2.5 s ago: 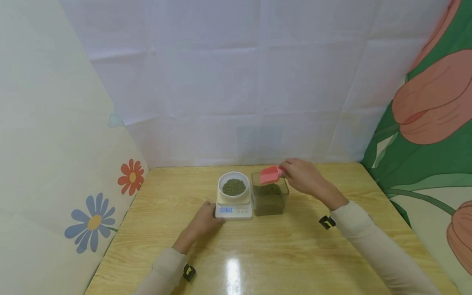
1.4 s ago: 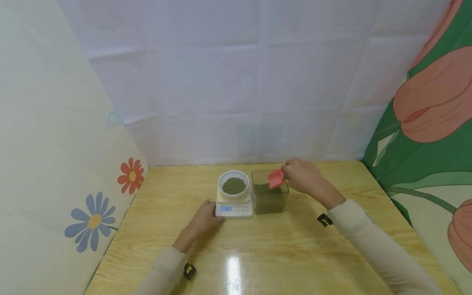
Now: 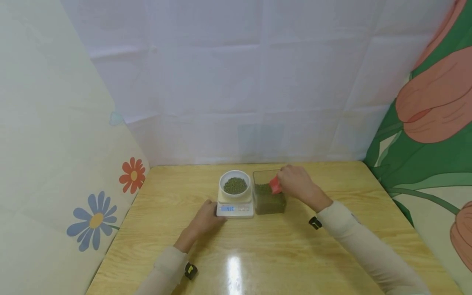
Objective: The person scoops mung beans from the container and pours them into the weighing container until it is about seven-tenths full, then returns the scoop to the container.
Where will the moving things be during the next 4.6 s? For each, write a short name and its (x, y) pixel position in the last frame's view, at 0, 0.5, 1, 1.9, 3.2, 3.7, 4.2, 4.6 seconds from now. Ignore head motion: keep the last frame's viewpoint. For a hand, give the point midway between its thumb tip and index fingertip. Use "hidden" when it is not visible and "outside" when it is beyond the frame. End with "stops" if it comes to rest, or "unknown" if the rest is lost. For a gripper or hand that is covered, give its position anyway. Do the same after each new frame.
right hand: (286, 184) (280, 189) (277, 189) (272, 191) (273, 189) stops

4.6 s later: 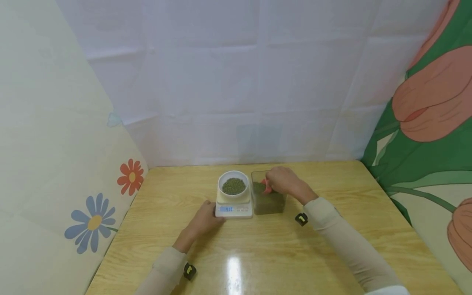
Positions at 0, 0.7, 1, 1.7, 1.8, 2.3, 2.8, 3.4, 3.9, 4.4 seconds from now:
pink plastic scoop: (266, 184) (266, 184) (266, 183) (266, 182) (266, 182) (266, 181) (266, 180) (266, 179) (266, 177) (268, 175)
right hand: (274, 188) (274, 184) (274, 184) (273, 182) (273, 181) (274, 180) (277, 180) (277, 178) (280, 177) (281, 175)

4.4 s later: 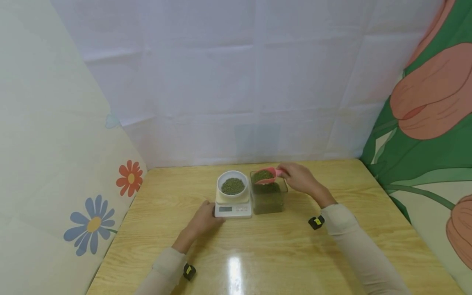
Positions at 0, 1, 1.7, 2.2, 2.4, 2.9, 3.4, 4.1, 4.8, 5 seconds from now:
pink plastic scoop: (267, 175) (268, 170) (264, 168) (259, 168) (258, 168) (253, 169) stops
right hand: (280, 175) (282, 173) (278, 170) (273, 169) (271, 169) (266, 170) (263, 171) stops

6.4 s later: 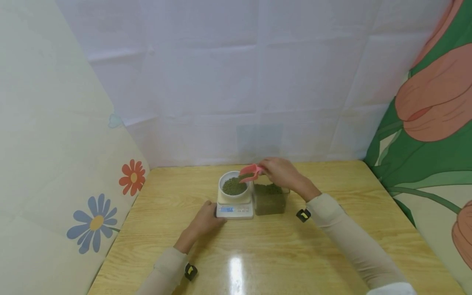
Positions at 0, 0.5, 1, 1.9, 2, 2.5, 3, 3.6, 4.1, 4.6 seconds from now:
pink plastic scoop: (251, 172) (252, 172) (251, 173) (255, 172) (256, 172) (261, 171) (266, 171) (272, 174) (273, 178) (272, 180)
right hand: (260, 173) (259, 173) (259, 173) (265, 172) (266, 172) (272, 171) (278, 170) (282, 175) (283, 179) (283, 182)

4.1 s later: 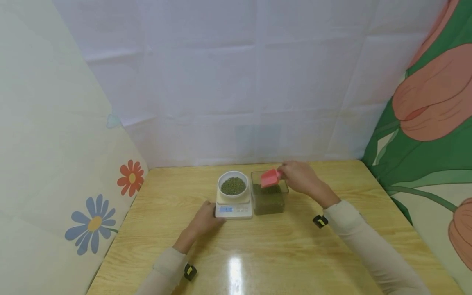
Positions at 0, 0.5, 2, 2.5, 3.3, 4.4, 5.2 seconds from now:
pink plastic scoop: (271, 178) (271, 180) (267, 184) stops
right hand: (282, 178) (281, 181) (279, 184) stops

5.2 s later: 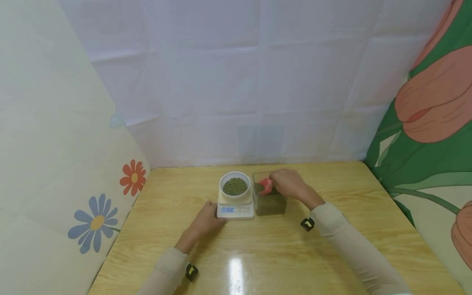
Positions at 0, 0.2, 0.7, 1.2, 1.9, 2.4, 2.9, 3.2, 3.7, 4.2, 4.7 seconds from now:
pink plastic scoop: (265, 185) (265, 185) (266, 183) (267, 180) (269, 179) (270, 177) (271, 176) (272, 175) (270, 171) (263, 170) (257, 171)
right hand: (277, 185) (277, 185) (274, 182) (279, 182) (280, 179) (282, 177) (284, 177) (285, 176) (283, 174) (276, 173) (268, 174)

